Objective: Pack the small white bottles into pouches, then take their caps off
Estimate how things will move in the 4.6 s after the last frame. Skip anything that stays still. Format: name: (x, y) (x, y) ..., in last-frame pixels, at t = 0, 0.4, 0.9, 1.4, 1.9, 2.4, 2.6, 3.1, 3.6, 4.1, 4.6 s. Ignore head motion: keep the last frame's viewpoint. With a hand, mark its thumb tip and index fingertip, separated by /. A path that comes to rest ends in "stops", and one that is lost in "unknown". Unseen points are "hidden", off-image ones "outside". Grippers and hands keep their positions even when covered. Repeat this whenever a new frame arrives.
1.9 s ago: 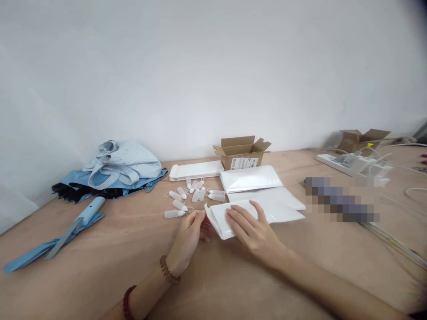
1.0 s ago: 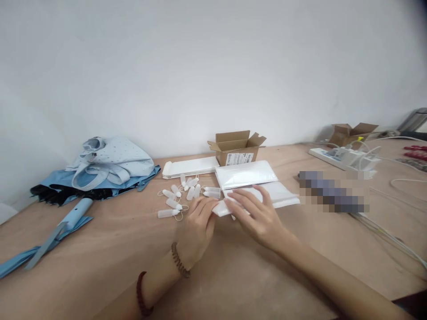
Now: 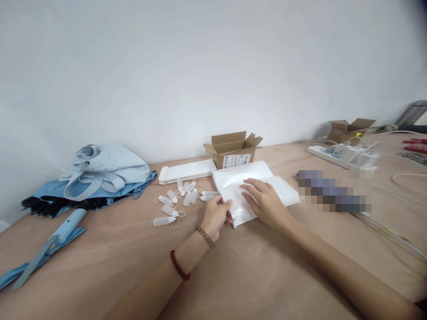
white bubble pouch: (187, 171) (187, 171) (187, 171) (187, 171) (186, 170) (182, 170) (191, 180) (239, 207) (240, 219) (243, 223) (246, 215)
left hand: (234, 200)/(234, 201) (211, 189)/(213, 192) (171, 185)/(177, 181) (170, 185)/(175, 178) (167, 182)/(175, 173) (155, 190)/(163, 184) (166, 202)/(170, 198) (198, 220)/(198, 214) (205, 226)/(207, 211) (206, 226)/(208, 227) (169, 223)/(169, 220)
right hand: (246, 193)/(240, 188) (240, 199)/(237, 193) (244, 217)/(239, 193) (243, 220)/(238, 192) (242, 223)/(239, 192) (229, 215)/(229, 195) (229, 214)/(224, 200) (235, 215)/(217, 201) (222, 235)/(210, 208) (228, 234)/(217, 207) (235, 218)/(225, 198)

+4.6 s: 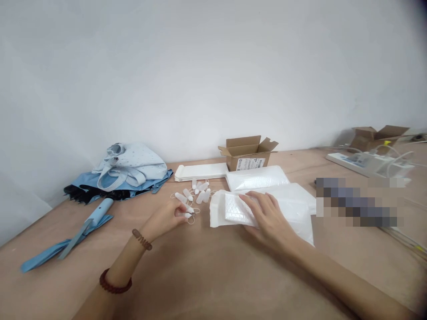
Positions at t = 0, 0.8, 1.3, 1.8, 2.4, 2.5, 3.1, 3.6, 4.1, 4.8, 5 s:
white bubble pouch: (262, 215) (265, 227) (267, 226) (266, 227) (265, 228) (265, 228) (264, 225) (262, 237) (264, 232) (266, 226) (267, 226)
small white bottle: (183, 214) (212, 218) hidden hidden hidden hidden hidden hidden hidden hidden hidden
small white bottle: (187, 208) (187, 208) (187, 208) (189, 210) (198, 216) (201, 215) hidden hidden hidden hidden hidden
small white bottle: (181, 197) (181, 197) (181, 197) (181, 197) (181, 197) (181, 197) (181, 197) (181, 197) (181, 197) (181, 213) (179, 213)
left hand: (186, 217)/(186, 215) (216, 215)/(213, 216) (215, 227)/(227, 224) (179, 215)/(194, 207) (199, 214)/(197, 210) (201, 214)/(197, 210) (209, 221)/(206, 231) (216, 240)/(215, 255) (177, 203)/(184, 194) (183, 211)/(184, 211) (186, 214)/(185, 212)
right hand: (249, 218)/(241, 198) (246, 228)/(237, 210) (245, 231)/(236, 212) (246, 230)/(238, 211) (242, 234)/(236, 215) (241, 234)/(236, 214) (245, 230)/(237, 210) (239, 243)/(229, 222) (241, 237)/(232, 217) (247, 230)/(238, 210) (248, 229)/(238, 210)

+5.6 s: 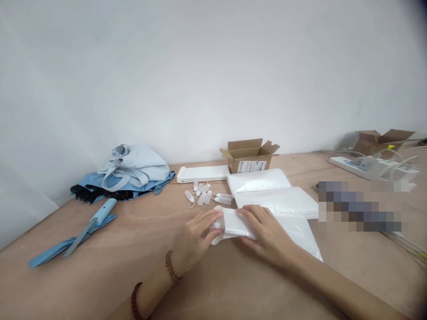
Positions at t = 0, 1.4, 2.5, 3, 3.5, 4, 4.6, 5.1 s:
white bubble pouch: (268, 229) (256, 241) (254, 227) (260, 222) (264, 214) (264, 218) (252, 185) (259, 177)
left hand: (221, 231)/(223, 214) (222, 240)/(215, 239) (222, 229)/(223, 232) (223, 229)/(225, 246) (223, 235)/(228, 228) (216, 238)/(229, 227) (222, 196)/(219, 201) (237, 179)/(234, 184)
right hand: (245, 233)/(236, 214) (236, 251)/(224, 230) (246, 239)/(229, 226) (247, 233)/(232, 221) (254, 225)/(237, 215) (251, 233)/(236, 228) (254, 202)/(253, 188) (263, 193)/(257, 188)

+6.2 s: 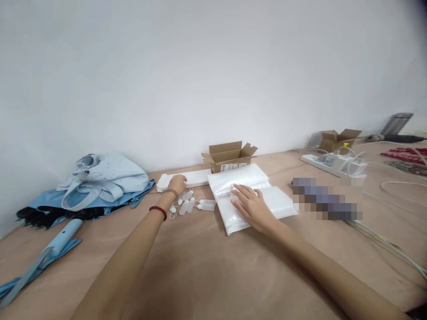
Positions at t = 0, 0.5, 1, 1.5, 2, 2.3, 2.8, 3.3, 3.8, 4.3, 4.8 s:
white bubble pouch: (187, 179) (185, 177) (182, 176) (203, 192) (205, 212) (198, 210) (231, 225) (243, 234) (243, 218) (250, 214) (250, 219)
small white bottle: (207, 207) (207, 207) (207, 207) (207, 207) (207, 207) (207, 207) (207, 207) (207, 207) (207, 207) (207, 207) (198, 210)
right hand: (234, 201)/(230, 193) (234, 205)/(230, 198) (234, 209)/(230, 202) (228, 231)/(217, 218) (234, 219)/(224, 206) (237, 217)/(226, 207) (226, 238)/(215, 210) (229, 248)/(215, 215) (237, 221)/(230, 199) (241, 214)/(235, 197) (241, 220)/(233, 202)

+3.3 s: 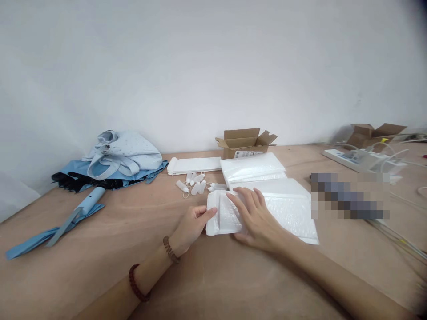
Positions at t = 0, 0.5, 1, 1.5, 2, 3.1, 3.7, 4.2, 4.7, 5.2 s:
white bubble pouch: (262, 215) (262, 201) (268, 198) (269, 203) (269, 203) (261, 202) (285, 203) (281, 200) (261, 211) (254, 222)
small white bottle: (216, 190) (216, 190) (216, 190) (211, 191) (203, 187) hidden hidden (189, 187) (214, 208) hidden
small white bottle: (219, 187) hidden hidden hidden hidden (212, 190) (220, 189) (199, 196) stops
left hand: (218, 209)/(220, 220) (208, 200)/(208, 215) (213, 199)/(218, 189) (209, 198)/(216, 188) (203, 192)/(210, 181) (218, 201)/(221, 189) (211, 190)/(221, 185) (191, 190)/(194, 185) (209, 213)/(213, 205) (210, 224)/(215, 237)
right hand: (238, 229)/(227, 197) (249, 206)/(244, 184) (253, 199)/(249, 182) (253, 205)/(246, 187) (249, 208)/(242, 190) (244, 209)/(239, 191) (257, 197)/(256, 182) (254, 202)/(248, 185) (246, 214)/(236, 197) (236, 226)/(226, 209)

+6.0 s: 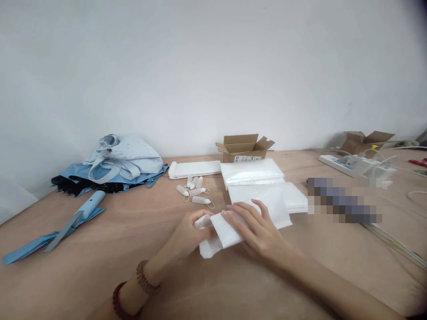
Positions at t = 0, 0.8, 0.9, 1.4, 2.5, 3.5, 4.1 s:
white bubble pouch: (247, 220) (246, 211) (245, 210) (253, 202) (270, 194) stops
left hand: (218, 225)/(216, 221) (203, 208)/(207, 220) (201, 207)/(204, 222) (216, 232)/(229, 221) (239, 193)/(235, 193) (190, 175)/(188, 172) (189, 172)/(187, 170)
right hand: (243, 225)/(225, 214) (244, 220)/(228, 213) (244, 220)/(227, 213) (246, 216)/(232, 207) (249, 196)/(250, 188) stops

